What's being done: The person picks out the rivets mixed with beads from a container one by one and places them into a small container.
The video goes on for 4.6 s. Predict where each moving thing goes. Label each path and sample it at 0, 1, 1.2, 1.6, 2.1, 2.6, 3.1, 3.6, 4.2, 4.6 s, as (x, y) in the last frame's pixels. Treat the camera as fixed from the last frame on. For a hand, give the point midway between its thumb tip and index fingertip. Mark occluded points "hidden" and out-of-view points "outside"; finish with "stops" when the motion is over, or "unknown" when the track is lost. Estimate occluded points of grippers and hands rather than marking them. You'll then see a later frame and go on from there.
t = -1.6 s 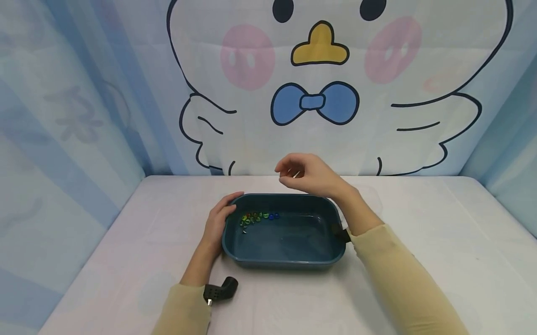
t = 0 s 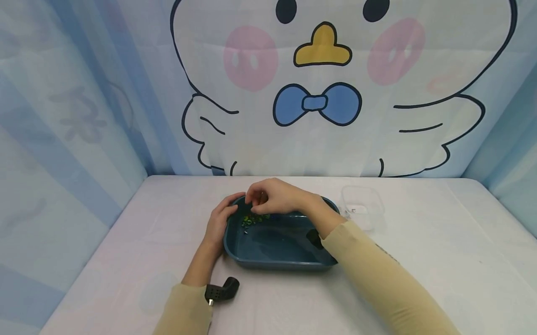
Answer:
right hand: (252, 207) (255, 218) (256, 220) (255, 222) (255, 226) (254, 228) (254, 227) (257, 230) (260, 233) (257, 227)

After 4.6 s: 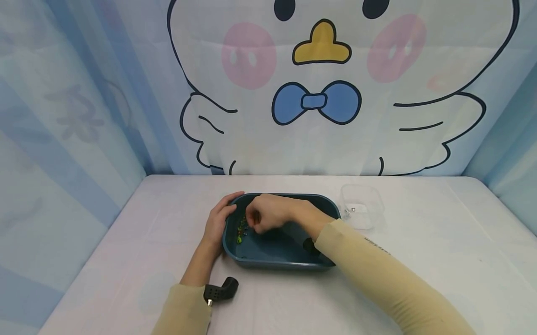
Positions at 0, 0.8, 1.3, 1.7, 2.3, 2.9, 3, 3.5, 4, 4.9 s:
small silver rivet: hidden (249, 213) (253, 202) (264, 194) (283, 190) (297, 192) (300, 192) (318, 191) (345, 189) (354, 193)
right hand: (256, 227) (255, 213) (259, 203) (269, 194) (287, 191) (301, 193) (304, 193) (322, 191) (347, 190) (354, 193)

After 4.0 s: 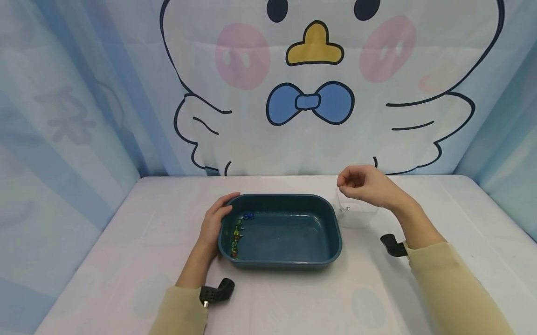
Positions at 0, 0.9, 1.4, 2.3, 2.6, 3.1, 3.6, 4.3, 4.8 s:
right hand: (341, 189) (349, 192) (338, 186) (308, 178) (293, 178) (269, 185) (254, 197) (248, 212) (248, 222)

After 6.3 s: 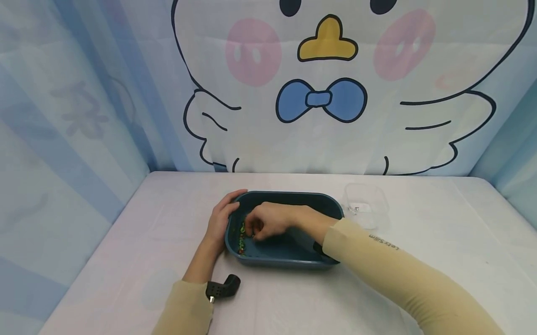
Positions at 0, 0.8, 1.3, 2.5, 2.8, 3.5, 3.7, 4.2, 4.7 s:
small silver rivet: hidden hidden hidden (253, 211) (254, 204) (266, 191) (275, 185) (299, 179) (331, 179)
right hand: (254, 236) (260, 234) (263, 233) (257, 210) (258, 205) (270, 192) (278, 188) (302, 182) (334, 182)

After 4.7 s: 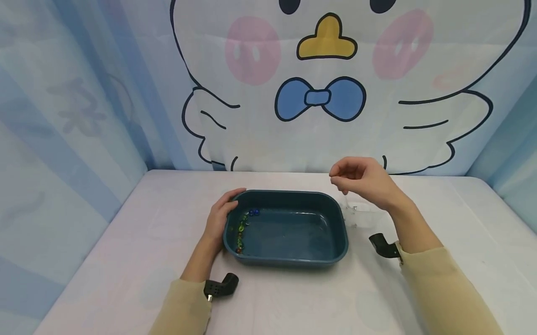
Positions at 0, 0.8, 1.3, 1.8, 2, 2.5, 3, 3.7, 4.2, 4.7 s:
small silver rivet: (331, 178) (353, 181) (359, 184) hidden hidden hidden hidden hidden hidden hidden
right hand: (333, 180) (354, 183) (360, 185) (361, 184) (360, 184) (357, 183) (350, 180) (330, 173) (312, 173) (298, 169)

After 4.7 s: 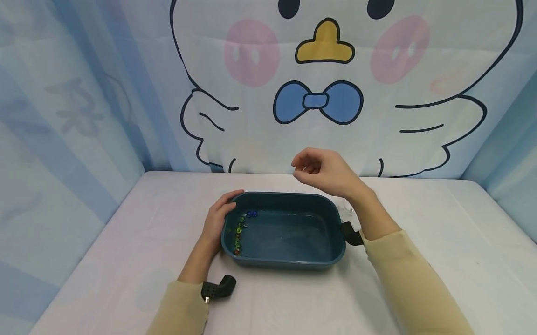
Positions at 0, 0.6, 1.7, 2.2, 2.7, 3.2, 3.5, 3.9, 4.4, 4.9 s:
right hand: (296, 171) (272, 180) (254, 206) (253, 212) (252, 220) (249, 225) (248, 227) (249, 227) (251, 226) (255, 229)

